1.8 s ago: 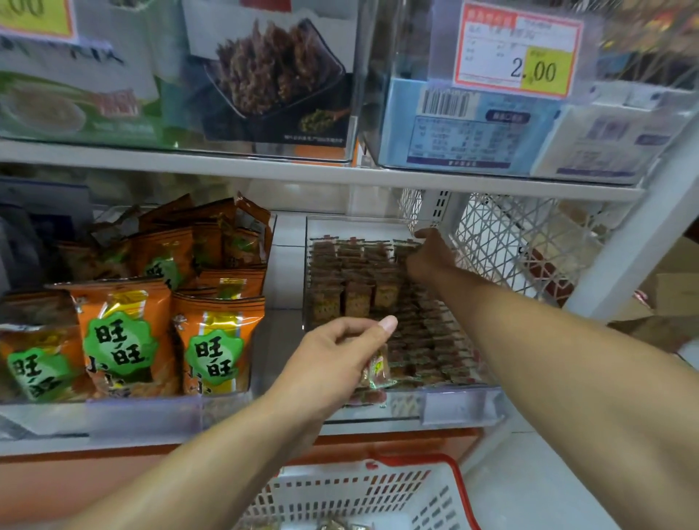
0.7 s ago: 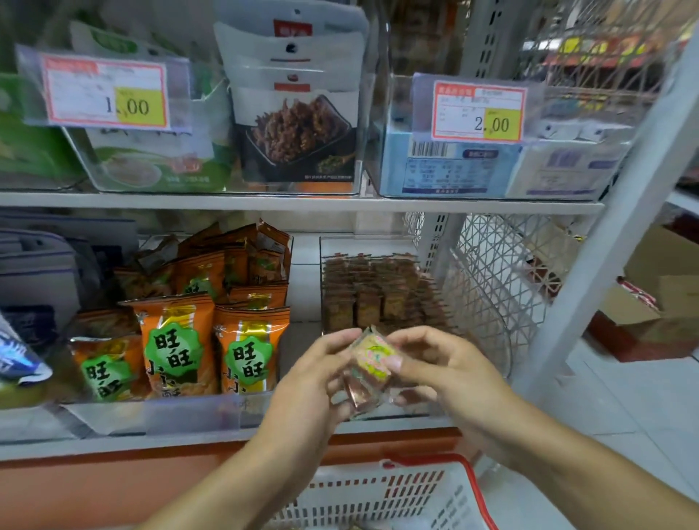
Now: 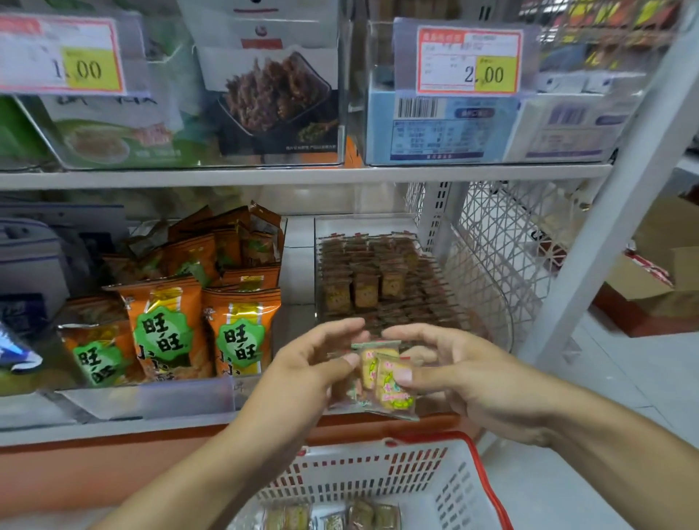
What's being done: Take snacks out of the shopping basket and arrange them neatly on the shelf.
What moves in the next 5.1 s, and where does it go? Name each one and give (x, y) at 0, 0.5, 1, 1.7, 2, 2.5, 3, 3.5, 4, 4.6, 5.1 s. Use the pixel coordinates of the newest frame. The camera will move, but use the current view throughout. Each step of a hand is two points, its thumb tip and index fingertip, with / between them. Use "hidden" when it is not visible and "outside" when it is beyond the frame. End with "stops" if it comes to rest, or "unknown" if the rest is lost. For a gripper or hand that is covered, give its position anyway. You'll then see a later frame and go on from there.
bunch of small wrapped biscuit packets: (377, 379) (357, 372) (356, 405) (392, 335) (426, 266) (415, 262) hidden hidden hidden hidden hidden
small bunch of wrapped biscuit packets: (372, 516) (372, 516) (372, 516) (372, 516) (372, 516) (372, 516) (372, 516) (372, 516) (368, 510) (342, 496) (335, 503)
stack of small wrapped biscuit packets: (286, 518) (286, 518) (286, 518) (286, 518) (286, 518) (286, 518) (286, 518) (286, 518) (286, 518) (289, 509) (305, 515)
left hand: (352, 359)/(369, 325) (306, 320)/(347, 299) (336, 307)/(380, 320) (345, 298)/(391, 332) (411, 382)/(395, 308) (409, 407)/(401, 325) (397, 389)/(397, 359) outside outside (300, 522)/(281, 526) outside
right hand: (393, 379)/(377, 342) (391, 380)/(369, 343) (370, 413)/(343, 374) (389, 362)/(382, 307) (420, 277)/(425, 262) (413, 269)/(402, 260) (419, 248)/(397, 235) outside/(375, 523) outside/(392, 523) (345, 518)/(361, 523) outside/(350, 518)

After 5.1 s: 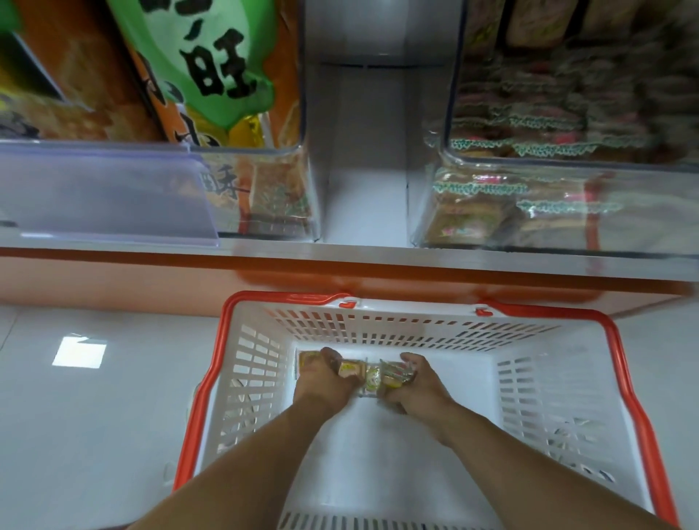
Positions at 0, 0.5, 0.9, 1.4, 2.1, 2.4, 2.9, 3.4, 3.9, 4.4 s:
small bunch of wrapped biscuit packets: (394, 375) (410, 433) hidden hidden hidden hidden outside outside outside outside
stack of small wrapped biscuit packets: (348, 370) (357, 434) hidden hidden hidden hidden hidden hidden hidden hidden
left hand: (360, 378)/(341, 368) (374, 412)/(382, 403) (546, 334)/(634, 225) unknown
right hand: (379, 401)/(394, 365) (396, 448)/(388, 406) unknown

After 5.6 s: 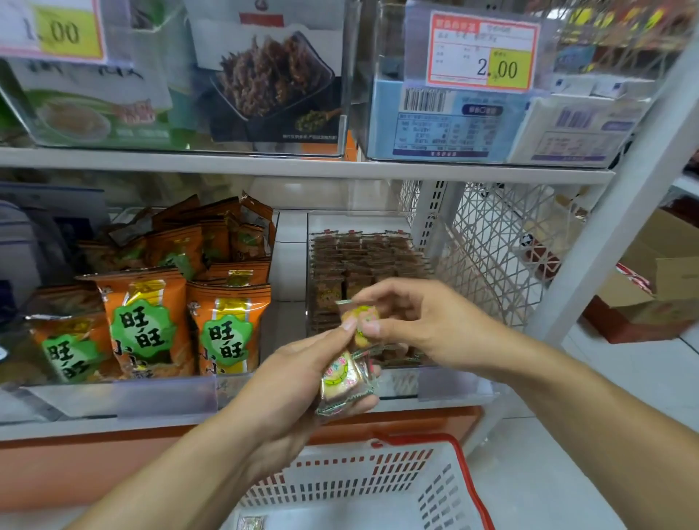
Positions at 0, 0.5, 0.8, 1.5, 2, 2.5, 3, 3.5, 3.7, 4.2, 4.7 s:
stack of small wrapped biscuit packets: (349, 363) (346, 352) (347, 352) (331, 324) (326, 338) (336, 358) (350, 356) (429, 237) (423, 242) (431, 248) (427, 249)
left hand: (360, 324)/(376, 329) (326, 309)/(351, 318) (348, 352)/(341, 300) (319, 324)/(315, 287) (290, 318)/(315, 295) (284, 298)/(314, 296) (316, 291)/(366, 333) (411, 352)/(399, 311) (414, 356)/(398, 319) (416, 371)/(401, 334) (418, 373)/(400, 343)
right hand: (360, 328)/(353, 306) (362, 354)/(351, 326) (369, 361)/(348, 309) (364, 339)/(333, 316) (322, 370)/(334, 300) (327, 393)/(330, 319) (338, 394)/(325, 320) (434, 251)/(435, 225) (431, 256)/(432, 241) (438, 266)/(425, 236) (428, 250)/(432, 235)

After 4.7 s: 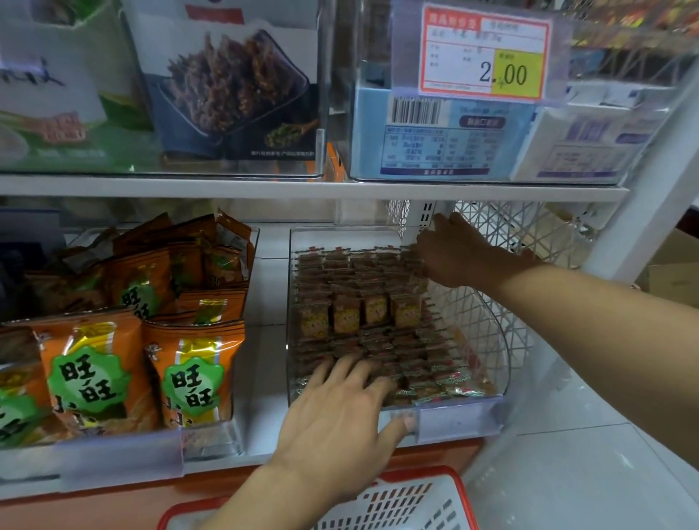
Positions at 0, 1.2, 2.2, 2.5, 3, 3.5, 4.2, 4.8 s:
left hand: (415, 413)/(393, 375) (391, 354)/(366, 299) (398, 354)/(367, 292) (398, 352)/(372, 289) (390, 365)/(363, 360) (365, 349)/(362, 342) outside outside
right hand: (421, 267)/(424, 250) (405, 301)/(387, 285) (435, 269)/(438, 261) (431, 278)/(425, 267) (398, 287)/(373, 265) (356, 286)/(346, 273) outside outside

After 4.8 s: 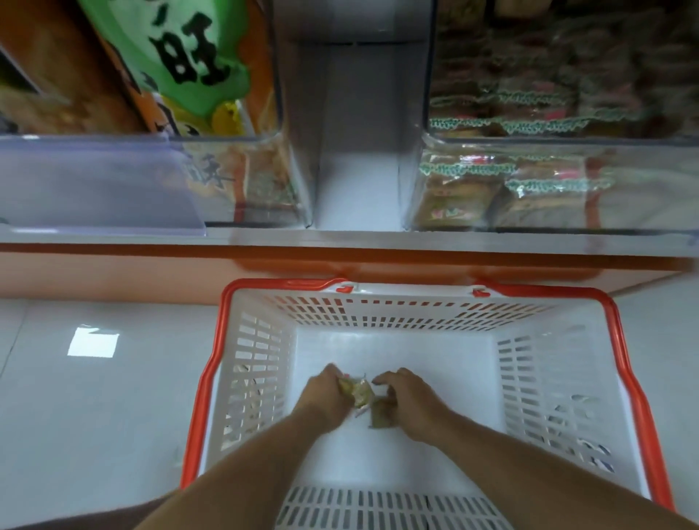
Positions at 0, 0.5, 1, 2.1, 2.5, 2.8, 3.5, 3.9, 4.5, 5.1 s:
pair of small wrapped biscuit packets: (382, 411) (374, 428) hidden hidden hidden hidden outside outside outside outside
small wrapped biscuit packet: (356, 391) (345, 410) hidden hidden (651, 155) hidden outside outside outside outside
left hand: (343, 393)/(343, 386) (366, 392)/(377, 400) unknown
right hand: (384, 406)/(373, 383) (377, 414)/(383, 396) unknown

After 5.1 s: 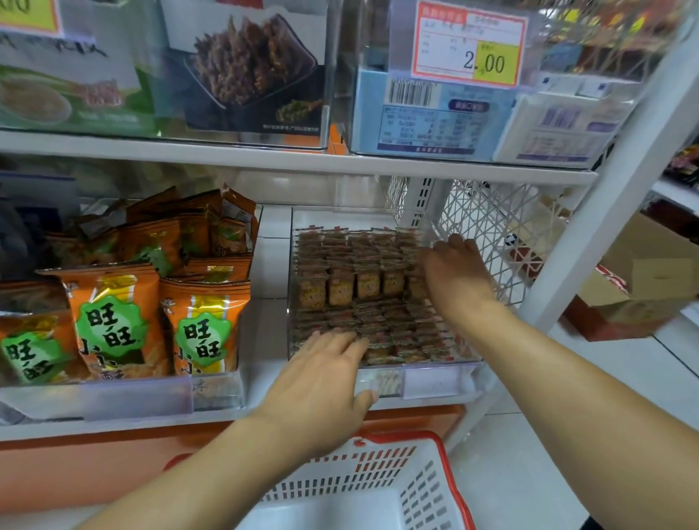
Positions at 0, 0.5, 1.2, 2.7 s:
left hand: (381, 379)/(370, 319) (382, 384)/(375, 328) (373, 405)/(369, 329) (376, 409)/(371, 331)
right hand: (437, 275)/(427, 258) (434, 276)/(414, 252) (400, 317)/(403, 324) (418, 305)/(411, 288)

